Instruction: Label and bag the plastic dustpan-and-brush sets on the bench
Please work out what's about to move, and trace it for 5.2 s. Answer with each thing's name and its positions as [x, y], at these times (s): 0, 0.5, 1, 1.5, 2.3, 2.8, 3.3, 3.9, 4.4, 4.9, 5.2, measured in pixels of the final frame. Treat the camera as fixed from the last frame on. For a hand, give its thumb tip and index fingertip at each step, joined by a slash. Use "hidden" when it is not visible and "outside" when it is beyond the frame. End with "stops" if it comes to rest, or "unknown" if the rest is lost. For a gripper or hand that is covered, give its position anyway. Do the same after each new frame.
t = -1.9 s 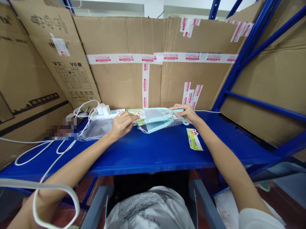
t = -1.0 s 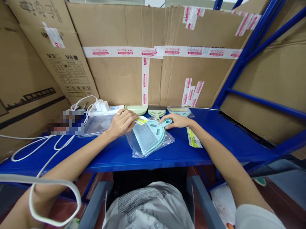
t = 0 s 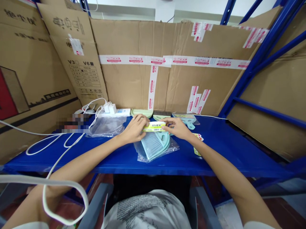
yellow-green label card: [154, 127] [153, 128] [155, 127] [152, 128] [194, 142] [202, 145] [200, 142] [205, 141] [205, 140] [158, 118] [150, 124]
yellow-green label card: [198, 145] [198, 145] [198, 145] [198, 145] [198, 145] [203, 148] [200, 144] [205, 144] [202, 141] [156, 121] [148, 127]
left hand: [144, 130]/[148, 128] [147, 127]/[150, 125] [146, 124]/[147, 123] [148, 127]/[150, 124] [146, 122]/[146, 123] [145, 123]/[147, 125] [145, 124]/[148, 125] [145, 125]/[148, 127] [145, 126]/[149, 127] [142, 126]/[149, 111] [139, 125]/[148, 109]
right hand: [161, 128]/[158, 123] [165, 127]/[159, 124] [165, 126]/[159, 125] [157, 133]/[157, 130] [191, 141]/[199, 138] [204, 150]/[202, 140] [204, 149]/[200, 130] [207, 148]/[205, 130] [207, 146]/[203, 129] [167, 127]/[157, 111] [160, 131]/[148, 117]

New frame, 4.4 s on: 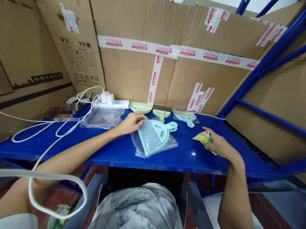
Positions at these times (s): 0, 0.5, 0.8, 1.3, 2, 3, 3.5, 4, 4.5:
yellow-green label card: [204, 139] [160, 113] [151, 119] [154, 122] [156, 124] [173, 120] [198, 137] [193, 137] [198, 146]
yellow-green label card: [203, 141] [160, 117] [150, 123] hidden hidden hidden hidden hidden hidden
left hand: [145, 121]/[148, 122] [143, 120]/[150, 105] [139, 119]/[150, 103] [147, 123]/[151, 113] [146, 121]/[151, 119] [143, 111]/[141, 108] [142, 116]/[141, 112] [141, 116]/[142, 112] [143, 116]/[142, 114]
right hand: [205, 145]/[202, 128] [169, 123]/[160, 105] [161, 127]/[149, 111] [160, 126]/[152, 114] [165, 123]/[156, 120] [173, 128]/[176, 124] [196, 141]/[199, 137] [190, 141]/[195, 137] [172, 122]/[176, 122]

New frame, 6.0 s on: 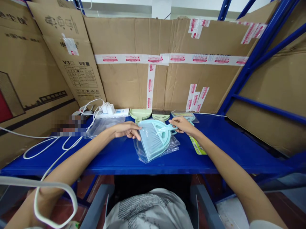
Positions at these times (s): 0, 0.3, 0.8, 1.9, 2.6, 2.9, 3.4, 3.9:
light blue hand brush: [156, 135] [156, 138] [158, 141] [150, 122] [150, 121] [154, 123] stops
light blue dustpan: [157, 141] [158, 143] [158, 147] [153, 126] [153, 125] [156, 127] stops
clear plastic bag: [156, 149] [156, 149] [156, 149] [150, 122] [147, 117] [151, 117] [152, 118] [150, 79]
left hand: [144, 130]/[138, 134] [145, 135]/[139, 140] [146, 136]/[140, 139] [142, 124]/[142, 111] [144, 125]/[145, 117] [147, 128]/[147, 118] [149, 131]/[147, 120] [150, 133]/[149, 122]
right hand: [167, 121]/[173, 125] [165, 124]/[170, 129] [162, 128]/[166, 133] [144, 106]/[150, 104] [158, 110]/[162, 101] [166, 118]/[169, 117] [165, 111]/[165, 110] [177, 74]/[180, 73]

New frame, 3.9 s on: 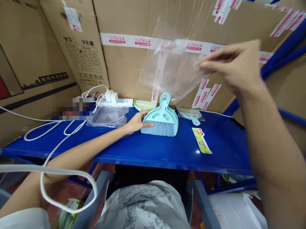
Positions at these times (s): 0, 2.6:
light blue hand brush: [161, 119] [158, 128]
light blue dustpan: [162, 123] [161, 136]
clear plastic bag: [172, 65] [104, 116]
left hand: [155, 126]/[154, 115] [114, 108]/[99, 109]
right hand: [199, 63]/[203, 62] [109, 127]/[105, 122]

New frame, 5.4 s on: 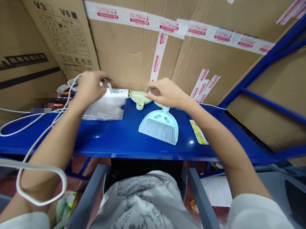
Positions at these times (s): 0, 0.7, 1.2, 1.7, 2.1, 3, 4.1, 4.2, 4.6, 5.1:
light blue hand brush: [161, 124] [159, 126] [158, 127] [158, 123] [188, 110] [161, 125] [160, 125] [160, 125] [159, 127] [159, 128]
light blue dustpan: [162, 128] [162, 128] [158, 130] [162, 127] [156, 105] [145, 98] [153, 124] [152, 124] [145, 127] [140, 129]
light blue hand brush: hidden hidden hidden hidden [165, 128] [165, 128] [157, 130] [157, 130] [155, 133] [155, 134]
light blue dustpan: hidden hidden hidden hidden [166, 131] [166, 131] [156, 134] [156, 134] [153, 135] [153, 136]
left hand: [107, 82]/[110, 81] [147, 119]/[150, 111] [152, 118]/[152, 118] [153, 114]/[146, 118] [136, 98]/[133, 106] [128, 90]/[129, 94] [152, 113]/[156, 110] [152, 113]/[156, 112] [149, 117]/[154, 113] [150, 116]/[155, 114]
right hand: [144, 95]/[144, 94] [157, 118]/[158, 115] [155, 121]/[158, 118] [156, 115]/[158, 115] [184, 96]/[178, 103] [155, 119]/[158, 119] [154, 118]/[154, 116] [154, 117]/[154, 116] [154, 119]/[155, 120] [154, 120]/[156, 122]

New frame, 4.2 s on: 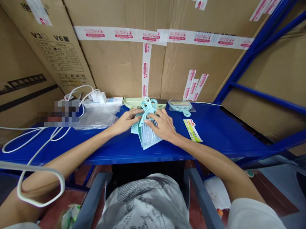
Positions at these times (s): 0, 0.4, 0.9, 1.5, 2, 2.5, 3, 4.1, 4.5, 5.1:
light blue hand brush: [150, 127] [149, 129] [151, 130] [176, 111] [173, 93] [162, 98] [158, 94] [158, 99] [155, 104] [156, 102]
light blue dustpan: [136, 127] [135, 130] [135, 132] [169, 139] [152, 149] [152, 148] [152, 148] [150, 147] [149, 147] [146, 147]
light blue hand brush: [148, 132] [146, 135] [146, 136] [173, 117] [171, 98] [163, 102] [160, 93] [155, 105] stops
light blue dustpan: [147, 135] [146, 137] [145, 139] [153, 134] [142, 145] stops
left hand: [142, 117]/[147, 115] [140, 121]/[146, 116] [142, 119]/[147, 117] [142, 121]/[148, 119] [144, 126]/[148, 128] stops
right hand: [144, 120]/[146, 119] [144, 122]/[147, 123] [144, 123]/[148, 124] [173, 93]/[164, 107] [171, 73]/[167, 86] [161, 94]/[165, 94] [162, 91]/[164, 90] [164, 103]/[163, 101] [160, 106]/[158, 101] [154, 116]/[154, 105]

